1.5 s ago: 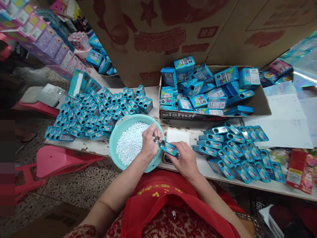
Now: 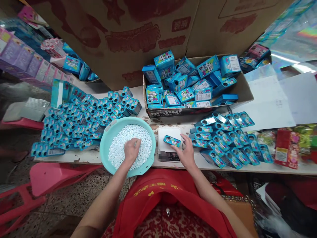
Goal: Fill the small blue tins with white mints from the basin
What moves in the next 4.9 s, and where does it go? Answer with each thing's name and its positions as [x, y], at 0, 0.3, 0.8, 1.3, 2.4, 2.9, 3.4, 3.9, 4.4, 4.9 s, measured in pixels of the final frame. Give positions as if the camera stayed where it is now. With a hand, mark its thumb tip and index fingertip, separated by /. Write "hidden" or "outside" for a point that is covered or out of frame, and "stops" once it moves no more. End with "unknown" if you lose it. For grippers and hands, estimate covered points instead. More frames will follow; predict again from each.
small blue tin: [172, 141] [172, 140] [172, 140] [175, 140] [169, 143] [167, 141] [150, 127] [131, 82] [133, 88] [132, 90]
small blue tin: [199, 143] [199, 143] [199, 143] [199, 143] [199, 143] [199, 143] [199, 143] [199, 143] [193, 141] [173, 138]
left hand: [140, 138]/[140, 143] [142, 137]/[143, 140] [147, 134]/[148, 137] [170, 142]/[170, 142] [146, 130]/[145, 128] [142, 138]/[143, 134] [150, 131]/[147, 123] [133, 83]/[127, 82] [133, 89]/[129, 87] [140, 126]/[140, 124]
right hand: [174, 143]/[180, 135] [182, 151]/[185, 144] [191, 150]/[196, 142] [187, 151]/[192, 141] [161, 149]/[167, 140] [164, 146]/[168, 138] [162, 148]/[166, 134] [197, 144]/[199, 139] [196, 144]/[192, 144] [172, 140]/[172, 136]

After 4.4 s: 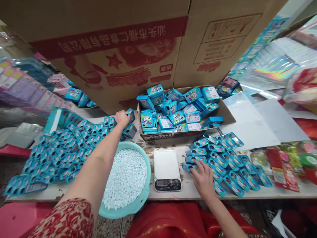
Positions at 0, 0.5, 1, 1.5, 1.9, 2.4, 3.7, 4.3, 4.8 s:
small blue tin: [190, 167] [169, 164] [171, 167] [171, 167] [171, 167] [150, 176] [173, 166] stops
small blue tin: [197, 159] [197, 159] [197, 159] [197, 159] [197, 159] [197, 159] [197, 159] [193, 161] [191, 172]
left hand: [130, 115]/[126, 113] [136, 152]/[135, 149] [132, 164]/[132, 168] [120, 157]/[121, 163] [129, 157]/[130, 166] [130, 156]/[134, 167] [126, 159]/[127, 167] [130, 161]/[129, 162] [129, 166]/[131, 164]
right hand: [193, 170]/[190, 170] [169, 167]/[168, 162] [185, 172]/[187, 166] [183, 174]/[184, 169] [170, 171]/[174, 163] [148, 181]/[149, 172] [172, 170]/[175, 165] [193, 164]/[193, 165] [189, 173]/[193, 175]

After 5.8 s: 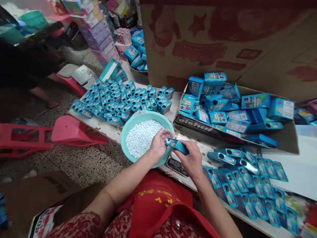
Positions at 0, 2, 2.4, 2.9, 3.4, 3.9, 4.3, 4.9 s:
small blue tin: [176, 145] hidden [194, 149] [191, 150] [191, 150] [191, 150] [191, 145] [175, 140]
left hand: [164, 126]/[169, 130] [160, 129]/[159, 130] [157, 130]/[156, 129] [166, 128]/[164, 127] [176, 129]/[175, 129] [185, 134]/[185, 133] [177, 125]/[183, 130] [165, 126]/[167, 128]

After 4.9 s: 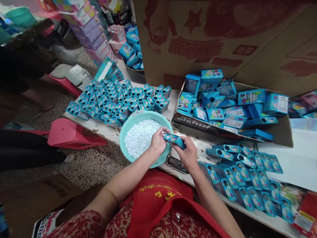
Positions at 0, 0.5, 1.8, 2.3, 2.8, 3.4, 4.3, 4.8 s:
small blue tin: [174, 140] [176, 138] [182, 140] [190, 148] [164, 84] [169, 89] [169, 94] [169, 94]
small blue tin: [212, 173] [212, 173] [212, 173] [212, 173] [206, 166] [207, 166] [193, 147] [193, 147]
left hand: [163, 126]/[165, 128] [164, 124]/[167, 125] [182, 129]/[180, 133] [176, 139]/[178, 133] [167, 87]/[162, 81] [171, 93]/[168, 89] [161, 140]/[159, 140] [164, 136]/[164, 135]
right hand: [173, 143]/[177, 139] [175, 140]/[179, 135] [182, 146]/[187, 140] [189, 151]/[194, 146] [208, 164]/[211, 160] [209, 164]/[214, 163] [207, 162]/[208, 158] [213, 161]/[216, 158]

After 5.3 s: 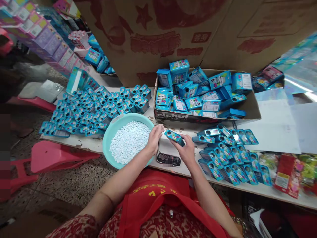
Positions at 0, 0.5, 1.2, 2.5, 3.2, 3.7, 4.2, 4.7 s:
small blue tin: [174, 137] [163, 139] [164, 138] [144, 107] hidden hidden hidden hidden
small blue tin: [205, 139] [205, 139] [205, 139] [201, 138] [177, 141] stops
left hand: [161, 126]/[163, 125] [150, 126]/[154, 127] [157, 128]/[157, 129] [145, 110]/[142, 105] [144, 125]/[145, 124] [149, 129]/[151, 130] [151, 133]/[151, 134] [139, 131]/[139, 135]
right hand: [172, 140]/[176, 136] [162, 141]/[164, 135] [162, 140]/[165, 135] [199, 139]/[201, 141] [184, 142]/[190, 133] [186, 151]/[190, 146] [181, 148]/[186, 140] [178, 145]/[182, 140]

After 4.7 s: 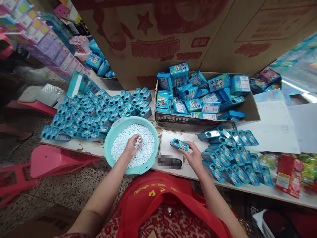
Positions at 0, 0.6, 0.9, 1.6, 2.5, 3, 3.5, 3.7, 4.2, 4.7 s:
small blue tin: [180, 145] [160, 145] [159, 144] [179, 145] [179, 145] [178, 141] [163, 148] [162, 148] [171, 144] [175, 148]
small blue tin: [210, 134] [210, 134] [210, 134] [210, 134] [193, 143] [190, 144] [193, 146] stops
left hand: [141, 134]/[141, 138] [144, 122]/[147, 136] [141, 119]/[143, 133] [146, 132]/[146, 131] [163, 137]/[164, 134] [180, 148]/[181, 141] [151, 130]/[155, 136] [148, 132]/[151, 136] [146, 137]/[147, 137] [147, 137]/[147, 138]
right hand: [181, 148]/[184, 143] [157, 149]/[161, 142] [159, 147]/[162, 141] [189, 143]/[196, 137] [190, 142]/[197, 138] [183, 150]/[189, 140] [162, 153]/[166, 146] [161, 154]/[165, 146] [171, 148]/[175, 144] [174, 153]/[179, 144]

